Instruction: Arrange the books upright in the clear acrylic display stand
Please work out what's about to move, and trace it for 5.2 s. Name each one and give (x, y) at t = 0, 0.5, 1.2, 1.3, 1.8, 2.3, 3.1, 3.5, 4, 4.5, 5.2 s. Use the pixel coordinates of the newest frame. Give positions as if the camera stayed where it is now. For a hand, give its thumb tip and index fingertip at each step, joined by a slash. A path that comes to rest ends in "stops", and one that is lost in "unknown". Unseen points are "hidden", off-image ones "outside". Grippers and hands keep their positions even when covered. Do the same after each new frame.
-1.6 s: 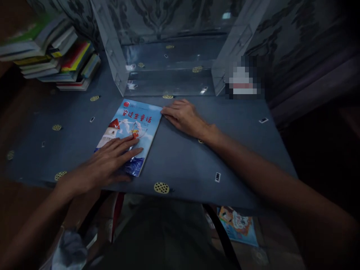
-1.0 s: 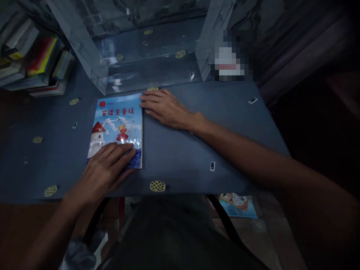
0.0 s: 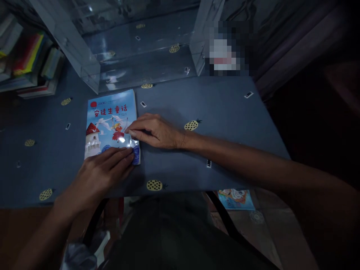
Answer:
blue fairy tale book: (112, 127) (112, 128) (107, 129) (108, 131) (107, 134) (115, 134) (112, 133) (113, 140) (123, 142) (123, 141) (113, 139)
left hand: (131, 163)/(136, 156) (125, 166)/(135, 158) (124, 167)/(135, 160) (123, 166)/(135, 159) (122, 152)/(130, 142) (100, 121)/(99, 111) (98, 121)/(98, 111) (102, 120)/(105, 110) (102, 115)/(104, 101) (110, 114)/(111, 102) (137, 160)/(132, 140)
right hand: (128, 133)/(127, 138) (128, 141)/(133, 148) (135, 166)/(134, 169) (136, 170)/(137, 171) (135, 155)/(130, 154) (128, 115)/(126, 101) (134, 166)/(129, 125) (132, 146)/(132, 130) (107, 129)/(105, 113) (119, 119)/(117, 102) (129, 127)/(123, 114)

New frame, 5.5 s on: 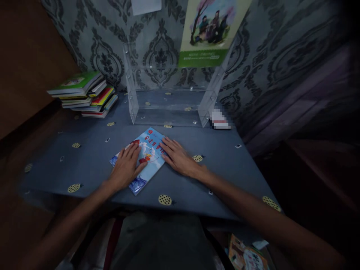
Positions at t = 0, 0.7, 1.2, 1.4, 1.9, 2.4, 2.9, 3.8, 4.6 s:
blue fairy tale book: (143, 157) (147, 173) (151, 192) (145, 186) (156, 149) (158, 152) (160, 152) (155, 142) (161, 131)
left hand: (147, 163)/(144, 149) (142, 173)/(144, 156) (144, 188)/(153, 169) (134, 183)/(147, 174) (140, 145)/(135, 138) (149, 153)/(151, 145) (150, 154)/(146, 138) (149, 155)/(155, 148) (143, 115)/(144, 126)
right hand: (161, 156)/(158, 145) (168, 208)/(165, 173) (177, 210)/(169, 201) (176, 195)/(173, 186) (165, 125)/(167, 125) (163, 139)/(159, 136) (168, 141)/(170, 130) (184, 124)/(177, 138) (176, 137)/(173, 128)

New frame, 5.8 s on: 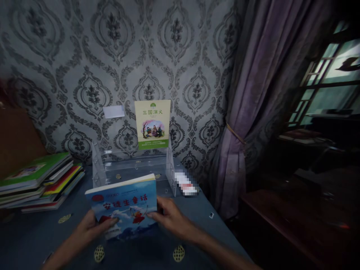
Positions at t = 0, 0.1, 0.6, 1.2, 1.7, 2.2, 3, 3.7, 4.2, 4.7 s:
blue fairy tale book: (126, 209) (130, 196) (149, 99) (148, 105) (149, 106) (150, 106) (153, 105) (145, 107) (145, 115) (149, 123)
left hand: (118, 216)/(119, 209) (119, 201)/(122, 195) (140, 111)/(136, 110) (143, 112)/(141, 109) (143, 110)/(140, 108) (146, 109)/(140, 108) (144, 110)/(139, 108) (140, 113)/(135, 108) (142, 120)/(136, 106) (144, 127)/(142, 118)
right hand: (146, 215)/(142, 210) (149, 201)/(147, 198) (166, 115)/(164, 108) unknown

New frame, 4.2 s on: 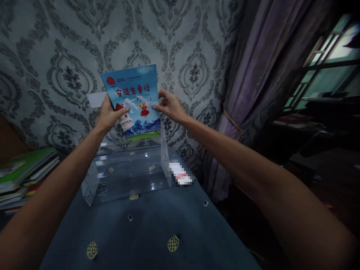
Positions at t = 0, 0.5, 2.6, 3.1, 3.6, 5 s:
blue fairy tale book: (135, 103) (140, 112) (141, 112) (141, 113) (141, 113) (135, 114)
left hand: (131, 108)/(122, 92) (134, 117)/(132, 106) (120, 86)/(132, 98) (125, 92)/(131, 103) (124, 95)/(130, 103) unknown
right hand: (151, 107)/(157, 101) (155, 113)/(156, 110) unknown

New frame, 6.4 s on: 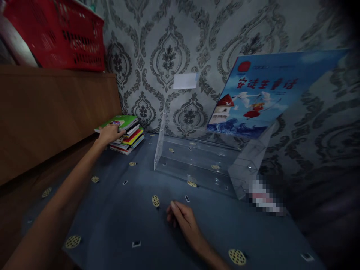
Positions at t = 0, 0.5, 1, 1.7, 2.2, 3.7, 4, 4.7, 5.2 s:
bright green illustrated book: (118, 123) (119, 127) (119, 136) (125, 147) (125, 150) (166, 204) (173, 217) (170, 214) (170, 216)
left hand: (126, 129)/(118, 130) (125, 133)/(117, 135) (127, 148)/(123, 147) (114, 148)/(111, 149) (113, 155)/(109, 153) (155, 231)/(168, 220) (182, 248)/(188, 232) (161, 191)/(165, 185) (162, 191)/(162, 185)
right hand: (171, 201)/(167, 216) (163, 195)/(159, 207) (129, 141)/(122, 143) (132, 160)/(134, 161) (135, 168)/(137, 164) (195, 181)/(182, 187) (199, 204)/(201, 200) (172, 216)/(169, 202) (193, 211)/(193, 195)

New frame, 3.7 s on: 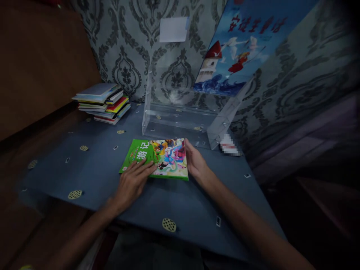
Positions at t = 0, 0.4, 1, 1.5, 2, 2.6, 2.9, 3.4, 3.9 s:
bright green illustrated book: (156, 158) (164, 167) stops
left hand: (148, 176)/(158, 167) (169, 183)/(174, 173) (151, 150)/(154, 145) (152, 149)/(152, 145) (168, 160)/(169, 152) (151, 154)/(151, 146) (150, 154)/(151, 149) (149, 154)/(150, 150) (164, 182)/(165, 167)
right hand: (181, 136)/(170, 143) (183, 154)/(185, 152) (161, 165)/(158, 156) (178, 161)/(179, 150) (181, 161)/(179, 150) (182, 161)/(180, 150) (168, 179)/(168, 159) (165, 186)/(163, 168) (164, 161)/(161, 151)

